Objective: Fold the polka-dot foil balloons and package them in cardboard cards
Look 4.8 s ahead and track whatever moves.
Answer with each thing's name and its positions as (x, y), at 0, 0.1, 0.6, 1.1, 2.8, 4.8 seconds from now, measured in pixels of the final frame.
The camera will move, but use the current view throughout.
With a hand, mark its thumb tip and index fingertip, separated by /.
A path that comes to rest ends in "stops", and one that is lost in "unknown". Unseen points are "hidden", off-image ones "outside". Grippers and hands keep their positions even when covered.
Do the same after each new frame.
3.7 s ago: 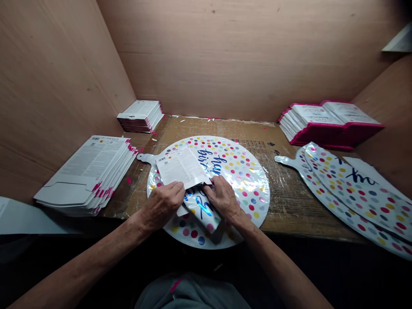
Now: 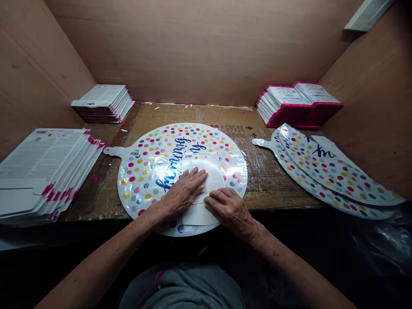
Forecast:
white cardboard sleeve: (203, 187) (202, 188) (211, 189) (209, 185) (96, 99) (98, 95)
left hand: (202, 188)/(208, 176) (202, 188)/(207, 176) (209, 191)/(214, 179) (202, 232)/(202, 217) (88, 101)/(85, 99) (112, 170)/(117, 177)
right hand: (208, 204)/(207, 203) (204, 205)/(207, 204) (224, 241)/(234, 231) (225, 218)/(220, 215) (129, 236)/(135, 233) (127, 158)/(132, 157)

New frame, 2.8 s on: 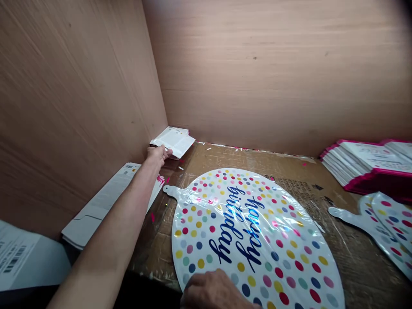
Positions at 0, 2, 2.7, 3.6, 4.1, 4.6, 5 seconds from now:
polka-dot foil balloon: (248, 236) (248, 238) hidden (291, 261) (265, 234) (265, 200) (264, 200)
left hand: (169, 144)/(168, 142) (176, 215)/(175, 220) (191, 212)/(190, 209) (298, 282)/outside (244, 220)/(249, 226) (232, 200)/(229, 204) (232, 200)/(228, 186)
right hand: outside (186, 199)/(188, 198) unknown

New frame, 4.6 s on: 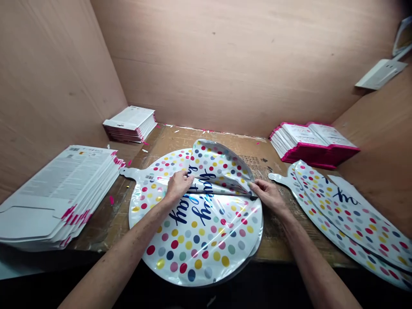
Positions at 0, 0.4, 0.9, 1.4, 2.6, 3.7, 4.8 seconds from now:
polka-dot foil balloon: (222, 174) (223, 175) (222, 177) (243, 186) (180, 195) (178, 189) (197, 228)
left hand: (193, 177)/(191, 181) (193, 177)/(191, 165) (209, 174)/(202, 161) (207, 166)/(197, 159) (167, 205)/(163, 197) (162, 189)/(160, 186) (96, 195)/(86, 192)
right hand: (252, 183)/(249, 186) (252, 175)/(251, 183) (244, 182)/(247, 172) (246, 207)/(243, 207) (189, 195)/(194, 180) (191, 181)/(196, 189) (196, 205)/(205, 213)

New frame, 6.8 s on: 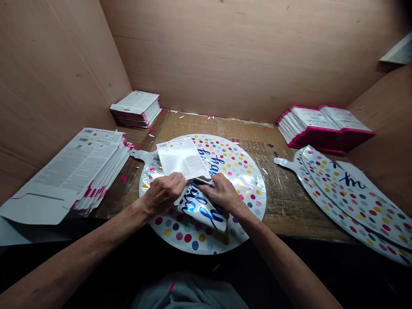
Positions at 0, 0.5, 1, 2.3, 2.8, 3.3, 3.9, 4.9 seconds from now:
polka-dot foil balloon: (203, 206) (203, 205) (204, 198) (197, 203) (193, 199) hidden hidden hidden
white cardboard sleeve: (182, 162) (184, 165) (196, 149) (187, 167) (182, 165) (194, 171) (221, 205) (235, 209)
left hand: (181, 184)/(181, 188) (181, 184)/(180, 189) (188, 185)/(175, 172) (167, 167)/(188, 160) (162, 165)/(181, 157) (179, 166)/(204, 170) (219, 197)/(221, 186) (229, 213)/(231, 207)
right hand: (202, 186)/(209, 187) (202, 181)/(211, 191) (214, 176)/(219, 184) (200, 218)/(192, 195) (201, 218)/(188, 196) (191, 207)/(184, 194) (226, 217)/(223, 217) (245, 249)/(240, 237)

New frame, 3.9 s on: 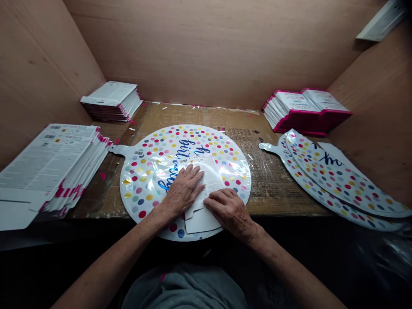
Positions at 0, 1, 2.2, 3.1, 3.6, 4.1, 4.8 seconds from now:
white cardboard sleeve: (203, 193) (212, 194) (191, 159) (106, 91) (108, 89) (106, 92) (106, 92)
left hand: (204, 186)/(206, 176) (212, 200)/(215, 194) (187, 180)/(184, 175) (91, 97)/(93, 96) (123, 99)/(106, 86) (46, 202)/outside (92, 175)/(102, 166)
right hand: (210, 204)/(208, 205) (229, 232)/(224, 221) (190, 185)/(194, 186) unknown

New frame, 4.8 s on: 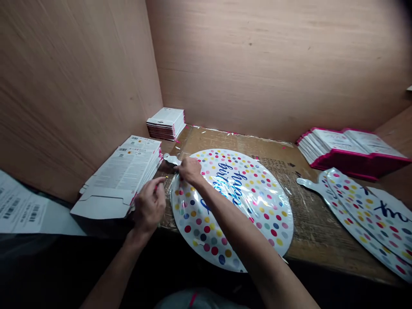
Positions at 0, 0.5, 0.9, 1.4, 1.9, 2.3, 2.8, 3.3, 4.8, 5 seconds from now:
polka-dot foil balloon: (231, 201) (233, 204) (236, 203) (232, 204) (211, 195) (236, 205) (263, 197) (241, 204) (248, 177) (260, 189)
left hand: (161, 184)/(166, 178) (166, 185)/(164, 191) (175, 195)/(175, 200) (179, 170)/(180, 175) (182, 180)/(179, 177) (219, 222)/(206, 225) (280, 213)/(247, 233) (239, 201)/(237, 193) (236, 153)/(228, 151) (239, 163)/(234, 154)

